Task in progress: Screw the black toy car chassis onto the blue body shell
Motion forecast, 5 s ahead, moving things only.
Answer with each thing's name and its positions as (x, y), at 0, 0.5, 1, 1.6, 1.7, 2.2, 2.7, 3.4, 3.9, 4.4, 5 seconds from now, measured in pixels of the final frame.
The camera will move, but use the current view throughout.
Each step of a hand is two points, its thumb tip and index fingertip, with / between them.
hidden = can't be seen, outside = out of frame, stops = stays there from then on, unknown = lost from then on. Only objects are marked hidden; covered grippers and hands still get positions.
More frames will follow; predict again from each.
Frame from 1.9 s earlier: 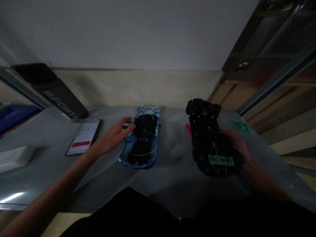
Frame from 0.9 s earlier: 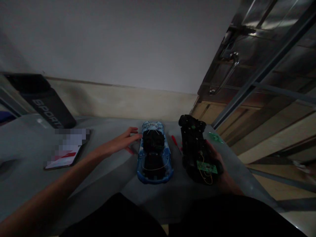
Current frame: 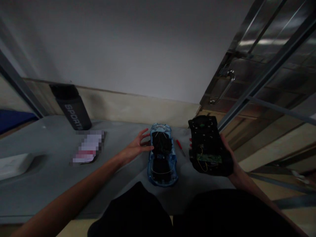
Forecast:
black toy car chassis: (208, 146) (186, 142) (166, 157) (163, 154) (162, 154) (157, 153) (149, 149) (142, 153) (146, 152) (148, 151) (164, 159)
blue toy car body shell: (162, 154) (164, 154) (156, 159) (161, 156) (160, 155) (156, 155) (149, 153) (141, 155) (146, 154) (147, 153) (163, 161)
tiny screw: hidden hidden hidden hidden hidden hidden hidden hidden hidden (162, 148) (174, 147)
left hand: (155, 146)/(150, 128) (157, 147)/(157, 138) (155, 146)/(154, 139) (156, 145)/(154, 139) (155, 144)/(154, 139) (151, 139)/(150, 140) (147, 137)/(148, 141) (139, 138)/(143, 136) (141, 139)/(145, 137) (142, 139)/(146, 137) (156, 146)/(157, 142)
right hand: (217, 131)/(197, 136) (181, 122)/(182, 123) (152, 141)/(162, 131) (168, 142)/(168, 136) (171, 141)/(168, 140) (169, 150)/(167, 151) (162, 158)/(161, 158) (160, 157)/(158, 158) (160, 158)/(159, 160) (164, 157)/(164, 158) (174, 150)/(174, 151)

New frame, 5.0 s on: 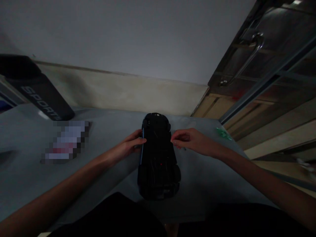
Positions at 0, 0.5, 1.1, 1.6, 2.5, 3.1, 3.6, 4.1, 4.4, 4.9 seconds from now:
tiny screw: hidden hidden hidden hidden (198, 139) (198, 139) (167, 132) (143, 139) (144, 140) (144, 141)
right hand: (170, 144)/(171, 145) (169, 146)/(172, 146) (169, 146)/(172, 144) (177, 138)/(179, 137) (198, 138)/(197, 140) (198, 139)/(199, 143) (165, 133)/(166, 136) (142, 141)/(144, 143) (144, 141)/(145, 144) (147, 144)/(145, 146)

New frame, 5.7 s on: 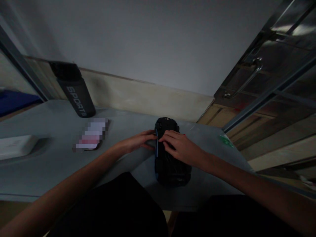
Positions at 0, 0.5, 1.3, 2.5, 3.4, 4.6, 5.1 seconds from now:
small red screwdriver: (192, 140) (192, 140) (198, 133) (207, 127) (196, 134) (196, 134) (198, 127)
left hand: (159, 138)/(162, 137) (160, 138)/(161, 136) (158, 139)/(159, 130) (158, 139)/(159, 129) stops
right hand: (163, 143)/(159, 145) (183, 132)/(182, 133) (186, 130)/(185, 128) (188, 129)/(190, 135) (184, 131)/(183, 134) (183, 129)/(181, 130) (186, 128)/(182, 128)

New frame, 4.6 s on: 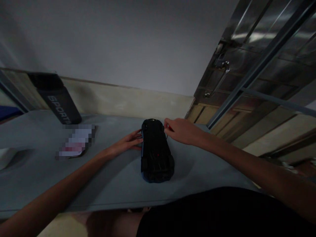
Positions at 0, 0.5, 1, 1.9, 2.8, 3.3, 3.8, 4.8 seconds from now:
small red screwdriver: (168, 130) (171, 129) (173, 133) (170, 131) (170, 130) (148, 131) (149, 132) (148, 130)
right hand: (166, 129)/(165, 129) (169, 128)/(166, 128) (170, 130)/(166, 129) (167, 129)/(164, 130) (167, 129)/(167, 132) (144, 130)/(146, 135) (145, 132)/(146, 136) (144, 131)/(143, 131)

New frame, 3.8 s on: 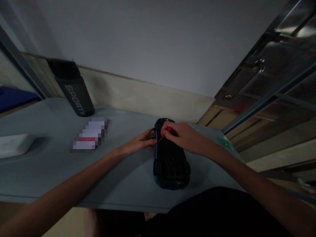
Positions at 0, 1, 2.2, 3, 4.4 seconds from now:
small red screwdriver: (165, 133) (163, 130) (162, 130) (184, 127) (183, 140)
left hand: (159, 141)/(161, 128) (159, 141)/(160, 127) (158, 140)/(159, 129) (160, 141)/(157, 126) (146, 132)/(151, 130)
right hand: (162, 133)/(162, 136) (159, 131)/(157, 130) (159, 131)/(156, 130) (178, 124)/(177, 125) (185, 138)/(180, 135)

